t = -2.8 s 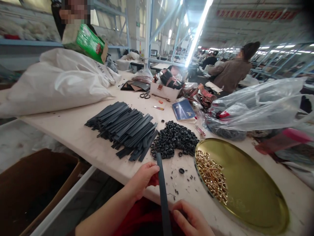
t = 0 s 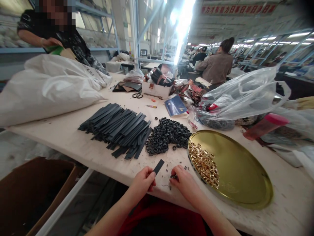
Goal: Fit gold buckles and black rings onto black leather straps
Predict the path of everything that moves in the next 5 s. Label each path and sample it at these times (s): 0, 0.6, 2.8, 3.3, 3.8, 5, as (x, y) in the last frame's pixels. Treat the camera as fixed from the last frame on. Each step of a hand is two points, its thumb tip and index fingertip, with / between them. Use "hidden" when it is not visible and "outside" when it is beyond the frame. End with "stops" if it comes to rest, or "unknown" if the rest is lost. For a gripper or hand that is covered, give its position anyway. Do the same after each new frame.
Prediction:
black leather strap: (156, 171) (152, 184) hidden hidden (164, 163) (174, 180)
gold buckle: hidden hidden hidden hidden (169, 167) (171, 185)

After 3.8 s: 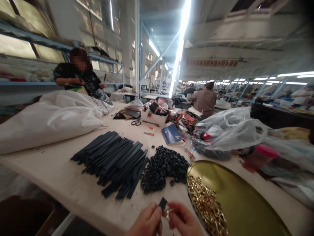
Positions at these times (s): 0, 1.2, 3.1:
black leather strap: (162, 206) (174, 233) (160, 200)
gold buckle: (168, 213) outside hidden
left hand: (161, 207)/(164, 218) outside (158, 203)/(158, 210)
right hand: (170, 209)/(167, 204) (176, 226)/outside (169, 195)/(171, 199)

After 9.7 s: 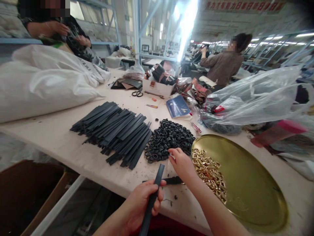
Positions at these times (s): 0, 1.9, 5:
black leather strap: (153, 199) (173, 194) (165, 185)
small black ring: (170, 153) (170, 195) hidden
left hand: (158, 185)/(164, 182) (166, 203)/(170, 200) (172, 195)/(171, 198)

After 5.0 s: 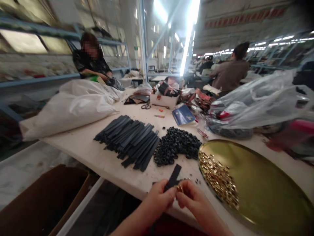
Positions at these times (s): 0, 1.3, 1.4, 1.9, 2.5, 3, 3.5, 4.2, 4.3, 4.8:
black leather strap: (171, 182) (174, 191) (172, 189) (179, 203) (178, 203) (177, 207) (182, 211) (174, 183) (170, 177) (176, 183)
gold buckle: (180, 189) (170, 198) (169, 194) (174, 209) (174, 208) (173, 213) (177, 215) hidden hidden hidden
small black ring: (177, 169) (177, 169) (177, 169) (177, 169) (177, 169) (177, 169) (177, 169) (177, 169) (177, 168) (179, 180)
left hand: (178, 189)/(178, 194) (172, 197)/(170, 201) (173, 196)/(171, 204) (177, 209)/(174, 217) (177, 208)/(174, 218) (177, 211)/(174, 223) (180, 213)/(176, 222) (173, 186)/(174, 187) (169, 181)/(169, 184) (176, 185)/(173, 191)
right hand: (175, 196)/(178, 198) (171, 195)/(171, 198) (176, 190)/(174, 197) (175, 207)/(174, 205) (174, 211)/(175, 205) (178, 210)/(177, 210) (184, 206)/(183, 213) (179, 174)/(178, 177) (180, 169)/(178, 170) (180, 179)/(181, 180)

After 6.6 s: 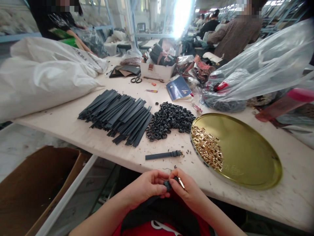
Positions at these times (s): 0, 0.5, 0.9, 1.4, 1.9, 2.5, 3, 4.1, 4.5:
black leather strap: (167, 186) (170, 187) (157, 146) stops
black leather strap: hidden hidden hidden hidden (159, 174) (154, 169) (163, 157) (164, 171) (160, 173)
gold buckle: (181, 182) (183, 188) (179, 166) (176, 148) stops
small black ring: hidden hidden hidden hidden hidden (176, 134) (175, 140) (167, 170) hidden
left hand: (171, 192)/(175, 181) (170, 193)/(170, 204) (150, 138)/(149, 136) (138, 123)/(135, 125) (170, 158)/(173, 159) (161, 153)/(165, 151) (170, 150)/(173, 156) (163, 171)/(165, 178) (153, 174)/(152, 180)
right hand: (171, 179)/(170, 182) (173, 186)/(168, 184) (171, 147)/(168, 146) (172, 147)/(172, 141) (178, 134)/(175, 135) (176, 134)/(177, 137) (178, 141)/(174, 137) (167, 171)/(168, 166) (167, 176)/(165, 174)

